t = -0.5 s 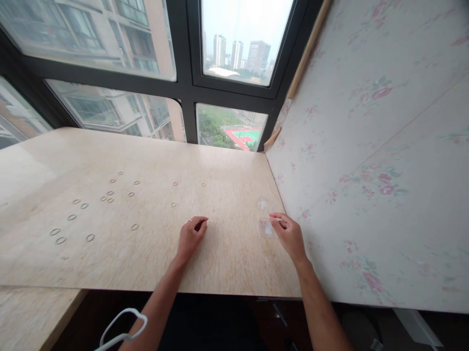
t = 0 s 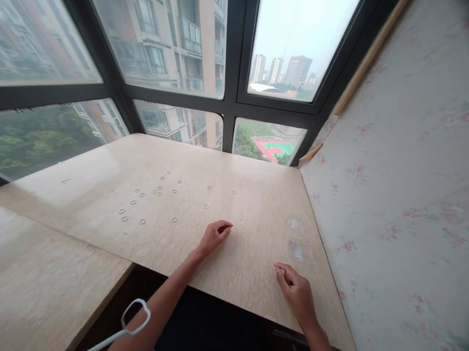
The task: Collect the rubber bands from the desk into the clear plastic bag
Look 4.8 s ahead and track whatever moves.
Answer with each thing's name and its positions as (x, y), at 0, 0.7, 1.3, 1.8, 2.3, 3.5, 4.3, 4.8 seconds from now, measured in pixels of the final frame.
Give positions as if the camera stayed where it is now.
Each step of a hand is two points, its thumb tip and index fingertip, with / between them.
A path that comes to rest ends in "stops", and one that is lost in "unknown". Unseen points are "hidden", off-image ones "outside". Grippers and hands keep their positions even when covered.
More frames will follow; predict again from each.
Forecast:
dark rubber band: (122, 212) (120, 213) (119, 214) (121, 216) (136, 210) (300, 244) hidden hidden
left hand: (228, 228)/(232, 228) (132, 206)/(133, 201) (119, 217)/(121, 217) (120, 219)/(120, 220) (136, 211)/(135, 212) (294, 244)/(295, 247) (281, 231)/(280, 232) (227, 236)/(213, 249)

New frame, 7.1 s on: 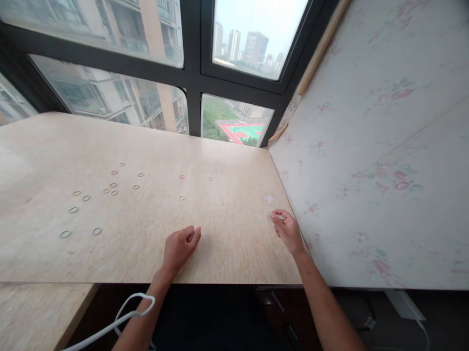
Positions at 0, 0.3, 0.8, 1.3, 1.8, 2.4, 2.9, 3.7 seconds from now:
dark green rubber band: (66, 234) (66, 234) (66, 234) (66, 234) (66, 234) (73, 235) (84, 239) (237, 194)
left hand: (198, 230)/(186, 244) (198, 230)/(186, 243) (198, 231)/(186, 244) (143, 227)/(138, 233) (55, 243)/(63, 243) (63, 244)/(69, 243) (78, 242)/(75, 244) (242, 194)/(237, 192)
right hand: (272, 215)/(272, 216) (289, 213)/(288, 215) (274, 232)/(271, 236) (276, 239)/(270, 240) (277, 239)/(271, 239) (275, 238)/(270, 241) stops

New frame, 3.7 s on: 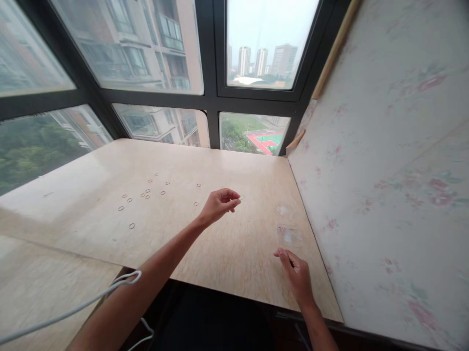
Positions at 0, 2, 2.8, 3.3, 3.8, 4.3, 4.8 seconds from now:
dark green rubber band: (132, 226) (132, 226) (157, 233) (173, 228) (191, 217) (231, 219) (299, 225)
left hand: (241, 201)/(239, 200) (204, 235)/(210, 229) unknown
right hand: (280, 251)/(274, 257) (144, 222)/(148, 223) (156, 235)/(157, 234) (174, 231)/(173, 230) (188, 220)/(190, 217) (228, 218)/(232, 222) (297, 225)/(298, 226)

